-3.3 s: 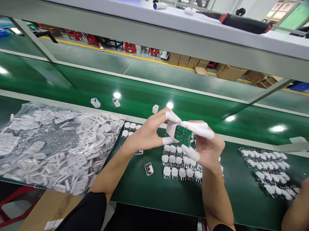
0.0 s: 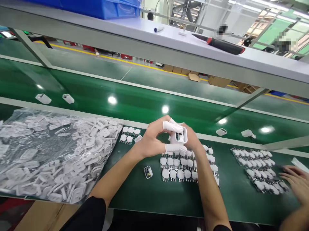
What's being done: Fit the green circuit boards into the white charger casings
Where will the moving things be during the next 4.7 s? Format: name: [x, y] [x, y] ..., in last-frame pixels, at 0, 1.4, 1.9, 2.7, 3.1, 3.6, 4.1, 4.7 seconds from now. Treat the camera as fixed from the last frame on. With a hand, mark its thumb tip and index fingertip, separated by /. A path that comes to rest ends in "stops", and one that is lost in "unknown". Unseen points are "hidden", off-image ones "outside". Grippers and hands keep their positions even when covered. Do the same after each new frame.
white charger casing: [179, 136] [183, 135] hidden [186, 125] [173, 142] [163, 129] [145, 119] [134, 117]
green circuit board: [180, 137] hidden hidden [171, 124] [170, 143] hidden hidden hidden
left hand: [185, 155]/[183, 134] [180, 144]/[188, 134] [167, 110]/[164, 115] [172, 134]/[168, 116] [160, 159]/[165, 134] [163, 136]/[165, 124] [143, 122]/[144, 119] [137, 120]/[140, 112]

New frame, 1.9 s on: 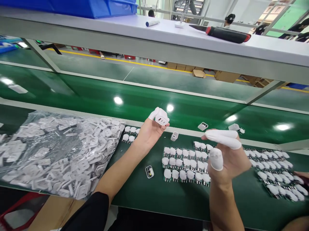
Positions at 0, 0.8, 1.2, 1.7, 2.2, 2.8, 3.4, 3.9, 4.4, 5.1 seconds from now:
white charger casing: hidden [164, 128] [162, 144] [141, 133] [141, 119] [87, 111] stops
green circuit board: hidden [168, 124] [167, 143] hidden hidden hidden hidden hidden hidden hidden
white charger casing: [174, 136] [174, 136] [174, 136] [174, 136] [174, 136] [170, 132] [169, 130] [157, 111] [159, 116] [163, 128]
green circuit board: [242, 130] [242, 130] [242, 130] [242, 130] [242, 130] [242, 130] [242, 130] [192, 123] [184, 117] [170, 114]
left hand: [164, 109]/[162, 114] [170, 134]/[166, 115] [156, 160]/[162, 134] [161, 136]/[163, 124] [144, 121]/[145, 118] [138, 120]/[140, 112] [156, 123]/[154, 108] [166, 117]/[161, 112] [168, 120]/[159, 116] unknown
right hand: [206, 145]/[208, 135] [206, 144]/[206, 138] [204, 145]/[203, 139] [201, 141]/[198, 137] [177, 139]/[177, 136] [174, 131]/[175, 127] [172, 127]/[174, 128] [185, 122]/[189, 120] [183, 117]/[186, 114] [168, 115]/[170, 112]

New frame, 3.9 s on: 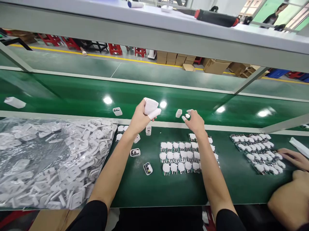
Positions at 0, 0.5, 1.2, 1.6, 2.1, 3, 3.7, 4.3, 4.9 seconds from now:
white charger casing: [151, 106] [154, 111] [159, 124] [161, 129] [164, 125] [161, 126] [168, 126] [163, 132] [163, 132]
green circuit board: [187, 116] [178, 111] [164, 109] [169, 115] [168, 125] hidden [204, 133] [177, 137] [171, 137]
right hand: [180, 115]/[184, 113] [178, 111]/[180, 108] [163, 110]/[165, 107] [171, 117]/[173, 109] [168, 126]/[170, 113] [169, 137]/[174, 114] [184, 148]/[201, 122] [166, 154]/[185, 133] [165, 151]/[176, 135]

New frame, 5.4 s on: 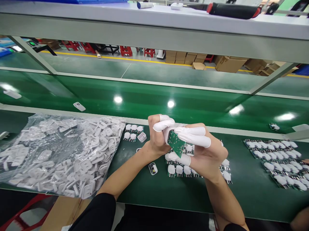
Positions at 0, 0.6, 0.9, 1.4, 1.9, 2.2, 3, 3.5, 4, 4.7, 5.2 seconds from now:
white charger casing: [168, 135] [171, 136] [175, 128] [188, 129] [198, 122] [200, 124] [179, 129] [139, 113] [108, 110] stops
green circuit board: [176, 142] [175, 141] [173, 127] hidden hidden hidden hidden hidden hidden hidden hidden
white charger casing: hidden hidden hidden hidden hidden hidden [164, 135] [164, 135] [164, 135] [168, 132] [165, 118]
green circuit board: [274, 127] [274, 127] [274, 127] [274, 127] [274, 127] [274, 127] [274, 127] [274, 127] [274, 127] [274, 127] [226, 116]
left hand: [175, 129]/[171, 124] [181, 134]/[172, 125] [189, 137]/[177, 119] [180, 120]/[179, 119] [180, 118]/[179, 121] [188, 132]/[176, 122] [174, 122]/[167, 118] [144, 111]/[140, 109] [137, 99]/[133, 97] [154, 130]/[156, 118] [169, 123]/[165, 121]
right hand: [171, 151]/[182, 137] [167, 145]/[176, 130] [175, 148]/[184, 119] [182, 138]/[188, 118] [191, 122]/[184, 116] [194, 123]/[184, 118] [172, 135]/[174, 120] [170, 133]/[170, 129] [148, 154]/[149, 152] [166, 134]/[165, 129] [189, 113]/[190, 109]

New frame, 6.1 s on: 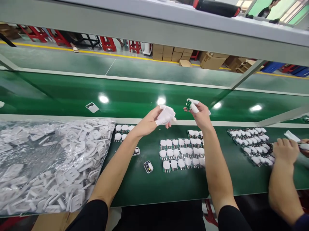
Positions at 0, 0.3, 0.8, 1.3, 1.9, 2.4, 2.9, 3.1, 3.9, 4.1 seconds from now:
white charger casing: [166, 116] [164, 134] [168, 125] [172, 127] [171, 128] [172, 128] [174, 124] [173, 127] [171, 121] [170, 120]
green circuit board: [189, 105] [192, 133] [191, 137] [182, 135] [178, 136] [178, 135] [174, 125] [173, 126] hidden hidden
left hand: [172, 119]/[170, 115] [156, 137]/[166, 127] [179, 131]/[164, 120] [186, 136]/[172, 120] [184, 138]/[172, 120] [186, 139]/[174, 120] [185, 134]/[172, 120] [185, 135]/[178, 121] [171, 112]/[171, 117] [169, 111]/[165, 116]
right hand: [188, 104]/[186, 101] [187, 144]/[192, 121] [183, 146]/[198, 126] [175, 145]/[192, 127] [175, 143]/[188, 129] [174, 143]/[186, 128] [172, 140]/[184, 113] [176, 140]/[180, 117] [172, 123]/[171, 119] [174, 122]/[170, 115]

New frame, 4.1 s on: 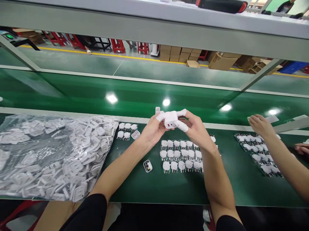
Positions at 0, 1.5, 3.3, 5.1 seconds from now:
white charger casing: [171, 120] [131, 102] [90, 107] hidden
white charger casing: [136, 135] [136, 135] [123, 163] hidden
left hand: [170, 111]/[166, 116] [131, 107]/[123, 104] [125, 168]/[119, 161] unknown
right hand: [174, 122]/[171, 115] [146, 138]/[147, 136] unknown

